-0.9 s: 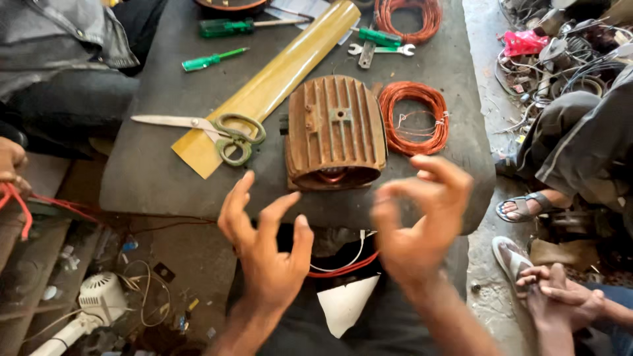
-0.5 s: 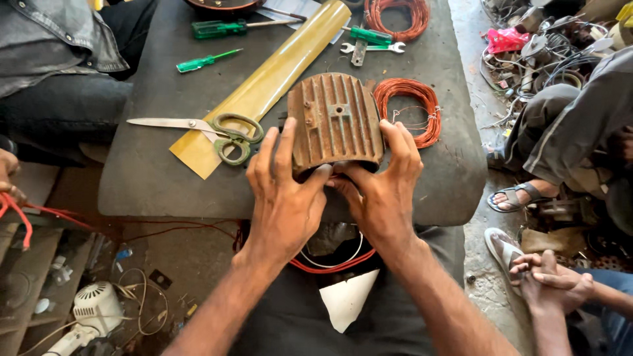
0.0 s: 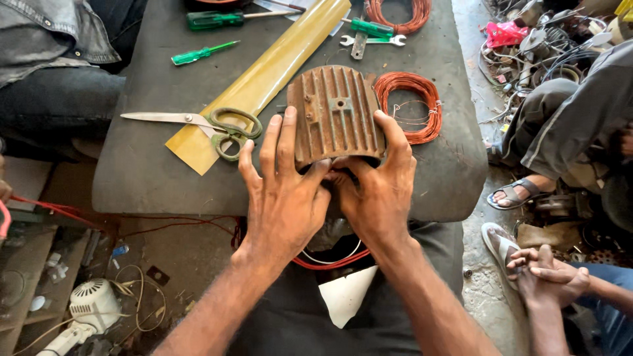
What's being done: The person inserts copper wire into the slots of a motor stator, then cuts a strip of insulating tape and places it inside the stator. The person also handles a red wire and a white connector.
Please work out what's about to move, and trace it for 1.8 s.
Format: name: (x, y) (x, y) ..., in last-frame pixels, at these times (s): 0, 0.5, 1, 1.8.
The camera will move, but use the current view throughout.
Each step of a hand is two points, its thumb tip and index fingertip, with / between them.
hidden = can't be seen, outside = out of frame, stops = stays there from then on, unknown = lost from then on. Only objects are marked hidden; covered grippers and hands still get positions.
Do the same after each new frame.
left hand: (322, 185)/(329, 156) (323, 188)/(325, 163) (326, 162)/(286, 132) (331, 180)/(281, 135)
right hand: (329, 176)/(339, 162) (334, 176)/(346, 164) (345, 163)/(375, 130) (339, 170)/(370, 131)

